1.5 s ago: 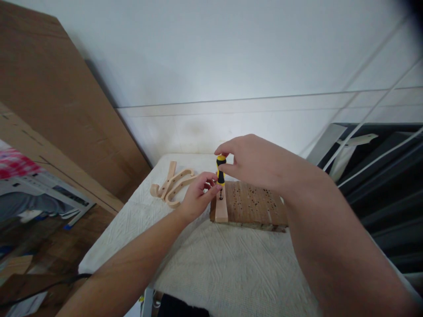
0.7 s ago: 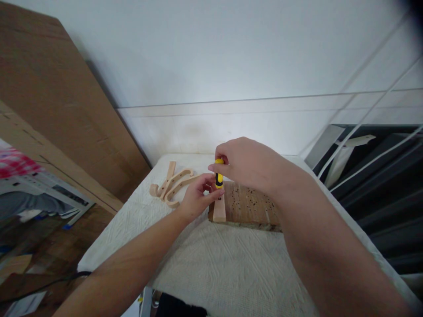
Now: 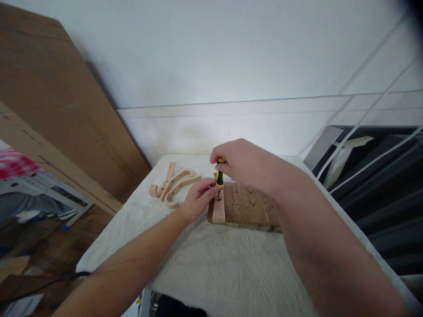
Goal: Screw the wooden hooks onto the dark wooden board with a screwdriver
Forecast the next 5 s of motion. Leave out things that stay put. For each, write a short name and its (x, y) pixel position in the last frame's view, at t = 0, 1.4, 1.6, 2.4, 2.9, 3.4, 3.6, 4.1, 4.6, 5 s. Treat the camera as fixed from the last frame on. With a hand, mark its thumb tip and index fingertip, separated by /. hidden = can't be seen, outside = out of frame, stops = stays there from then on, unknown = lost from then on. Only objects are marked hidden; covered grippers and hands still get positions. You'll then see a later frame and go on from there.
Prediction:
right hand: (220, 164)/(212, 165) (222, 164)/(218, 169) (214, 165)/(221, 164) (216, 165)/(225, 167) (215, 165)/(219, 163) (215, 165)/(225, 166) (220, 167)/(222, 168) (216, 168)/(208, 164) (217, 168)/(216, 168) (213, 173)/(217, 171)

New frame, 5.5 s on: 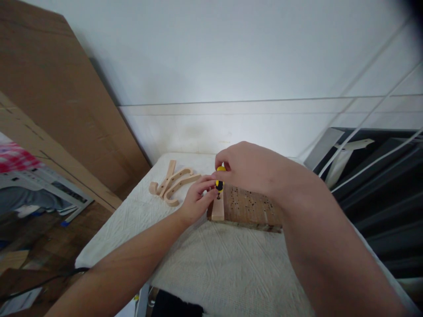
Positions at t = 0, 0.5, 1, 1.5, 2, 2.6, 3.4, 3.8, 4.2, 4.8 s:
left hand: (220, 190)/(222, 190) (215, 186)/(222, 186) (220, 188)/(218, 185) (220, 189)/(217, 187) (220, 188)/(220, 187) (220, 190)/(223, 189) (222, 192)/(216, 184) stops
right hand: (215, 171)/(219, 171) (219, 167)/(214, 166) (214, 166)/(218, 165) (215, 167)/(214, 167) (218, 169)/(217, 168) (217, 169)/(216, 168) (217, 166)/(216, 163) (219, 171)/(217, 170) (215, 171)/(225, 171) (218, 172)/(225, 170)

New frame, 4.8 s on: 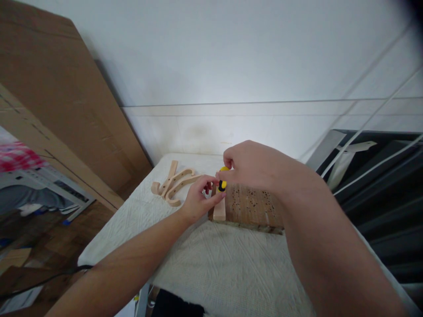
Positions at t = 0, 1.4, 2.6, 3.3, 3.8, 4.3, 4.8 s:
left hand: (223, 193)/(220, 186) (225, 193)/(223, 190) (223, 191)/(224, 197) (224, 192)/(224, 197) (224, 192)/(226, 195) stops
right hand: (221, 172)/(227, 171) (221, 171)/(224, 169) (229, 172)/(218, 173) (230, 174)/(220, 172) (229, 176)/(221, 174) (229, 176)/(221, 174) (227, 171)/(222, 172)

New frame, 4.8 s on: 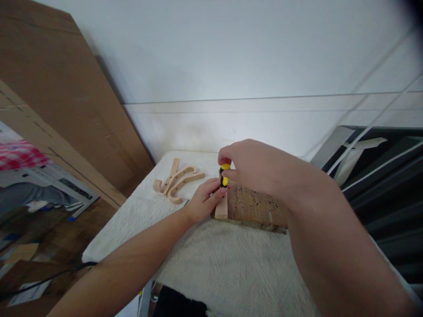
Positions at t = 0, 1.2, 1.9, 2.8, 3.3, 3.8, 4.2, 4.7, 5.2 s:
yellow and black screwdriver: (225, 178) (222, 174) (221, 177) hidden (181, 168) (209, 156) (236, 145) (254, 157) (255, 185)
curved wooden hook: (180, 183) (180, 183) (180, 183) (180, 183) (178, 182) (178, 188) (212, 151) (225, 170) (235, 179)
left hand: (226, 189)/(230, 192) (224, 189)/(225, 188) (216, 184)/(220, 173) (206, 181)/(216, 177) (210, 196)/(205, 205) (181, 179)/(185, 187) (197, 172)/(186, 155) (218, 181)/(220, 189) (225, 187)/(226, 202)

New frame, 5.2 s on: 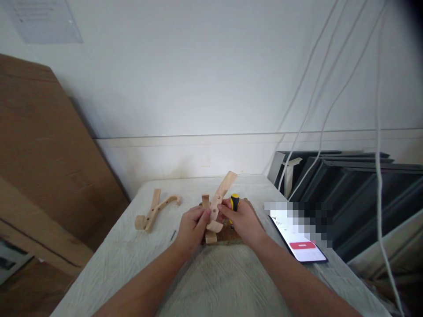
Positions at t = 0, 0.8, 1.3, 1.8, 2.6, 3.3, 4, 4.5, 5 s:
yellow and black screwdriver: (234, 204) (231, 206) (232, 208) (244, 202) (236, 197) (231, 213) (230, 205) (230, 208) (231, 209)
curved wooden hook: (217, 202) (220, 208) (220, 208) (226, 204) (227, 223) (230, 229) (223, 217) stops
left hand: (211, 211)/(214, 224) (209, 212)/(211, 218) (199, 205)/(204, 211) (200, 205)/(203, 214) (220, 235)/(219, 217) (198, 207)/(204, 214) (208, 215)/(208, 197) stops
right hand: (217, 206)/(222, 211) (227, 214)/(229, 216) (227, 211)/(229, 216) (237, 208)/(240, 208) (239, 201)/(236, 196) (225, 220)/(229, 219) (225, 209)/(229, 208) (226, 210)/(225, 211) (226, 211)/(227, 215)

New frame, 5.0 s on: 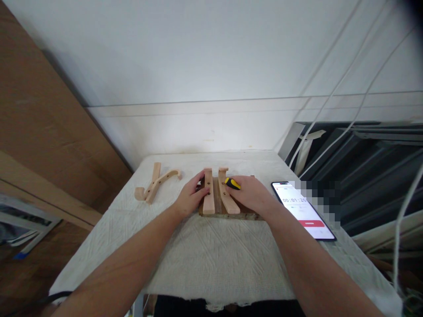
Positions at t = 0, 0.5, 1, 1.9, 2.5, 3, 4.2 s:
yellow and black screwdriver: (233, 184) (242, 177) (239, 179) (236, 179) (245, 176) (247, 175) (248, 169)
dark metal screw: hidden hidden hidden (194, 186) (224, 186) (224, 190) (225, 184)
left hand: (209, 188)/(209, 172) (187, 190)/(190, 190) (194, 195)/(197, 195) (195, 173)/(196, 173) (223, 187)/(226, 186) (225, 190)/(223, 191) (225, 195)/(225, 193)
right hand: (228, 186)/(229, 191) (234, 175)/(235, 179) (234, 179)/(232, 175) (234, 180)/(230, 178) (237, 177)/(237, 174) (241, 176)/(240, 173) (240, 167)/(235, 168)

